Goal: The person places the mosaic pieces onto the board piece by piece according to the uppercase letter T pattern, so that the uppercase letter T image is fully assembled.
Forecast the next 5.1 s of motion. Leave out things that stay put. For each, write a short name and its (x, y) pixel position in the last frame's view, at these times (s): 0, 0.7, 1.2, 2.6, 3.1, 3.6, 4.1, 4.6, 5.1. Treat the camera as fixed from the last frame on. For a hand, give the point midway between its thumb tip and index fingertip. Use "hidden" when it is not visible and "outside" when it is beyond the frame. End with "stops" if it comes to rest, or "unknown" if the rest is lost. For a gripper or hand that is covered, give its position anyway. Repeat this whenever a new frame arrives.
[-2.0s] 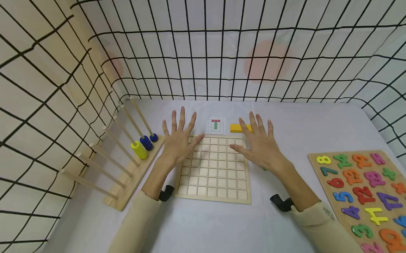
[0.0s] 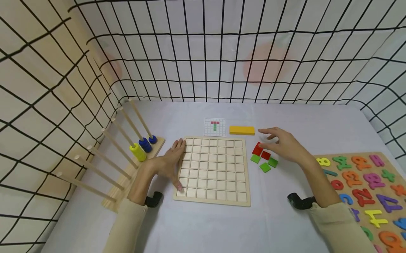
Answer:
red square mosaic tile: (260, 145) (260, 145) (260, 147) (243, 145) (226, 148) stops
right hand: (261, 138) (263, 145) (264, 146) (248, 146) (230, 149) (228, 151) (228, 150) (228, 150) (234, 147)

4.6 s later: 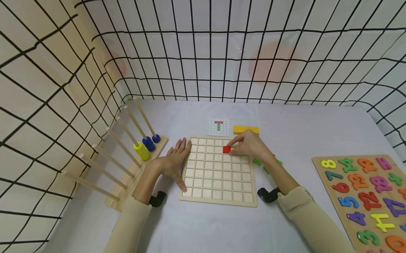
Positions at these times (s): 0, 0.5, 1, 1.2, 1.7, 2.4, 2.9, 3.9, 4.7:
red square mosaic tile: (270, 157) (270, 157) (270, 157) (270, 157) (269, 156) (268, 151) (267, 149) (240, 145) (219, 149)
right hand: (231, 150) (237, 147) (262, 149) (268, 152) (272, 156) (273, 152) (272, 151) (245, 146) (224, 150)

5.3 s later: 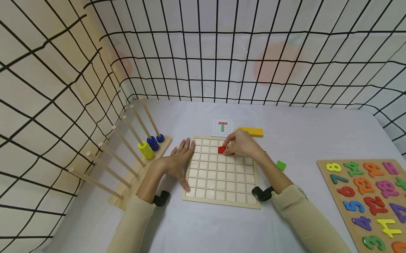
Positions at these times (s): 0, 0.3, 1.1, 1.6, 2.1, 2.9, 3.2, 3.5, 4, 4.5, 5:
red square mosaic tile: (262, 155) (262, 155) (262, 155) (262, 155) (262, 155) (261, 153) (262, 152) (261, 151) (245, 146) (220, 148) (214, 149)
right hand: (226, 152) (226, 151) (234, 146) (261, 148) (268, 154) (267, 155) (266, 154) (266, 153) (249, 147) (224, 149) (217, 150)

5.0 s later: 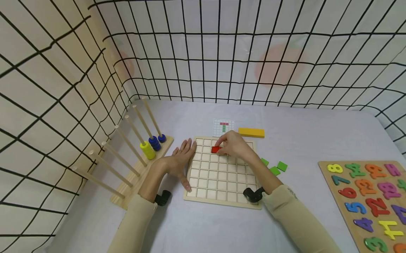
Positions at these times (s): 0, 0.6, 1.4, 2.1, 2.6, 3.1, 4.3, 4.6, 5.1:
green square mosaic tile: (265, 162) (265, 162) (265, 162) (265, 162) (265, 162) (263, 162) (260, 154) (244, 156) (225, 158)
right hand: (218, 150) (218, 150) (224, 148) (266, 155) (267, 162) (267, 163) (263, 155) (247, 156) (228, 158)

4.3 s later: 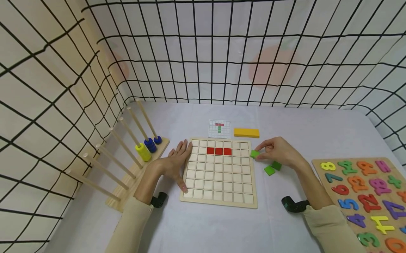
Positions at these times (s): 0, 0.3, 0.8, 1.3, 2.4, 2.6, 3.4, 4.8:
green square mosaic tile: (255, 154) (240, 156) (220, 158) stops
right hand: (258, 155) (243, 156) (224, 158) (221, 160) (222, 159) (227, 155) (274, 154) (279, 164)

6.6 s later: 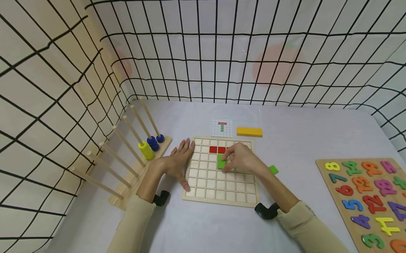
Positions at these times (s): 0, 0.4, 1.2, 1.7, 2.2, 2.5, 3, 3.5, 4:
right hand: (224, 167) (224, 168) (223, 167) (223, 167) (247, 157) (267, 159) (277, 171) (276, 171) (273, 168)

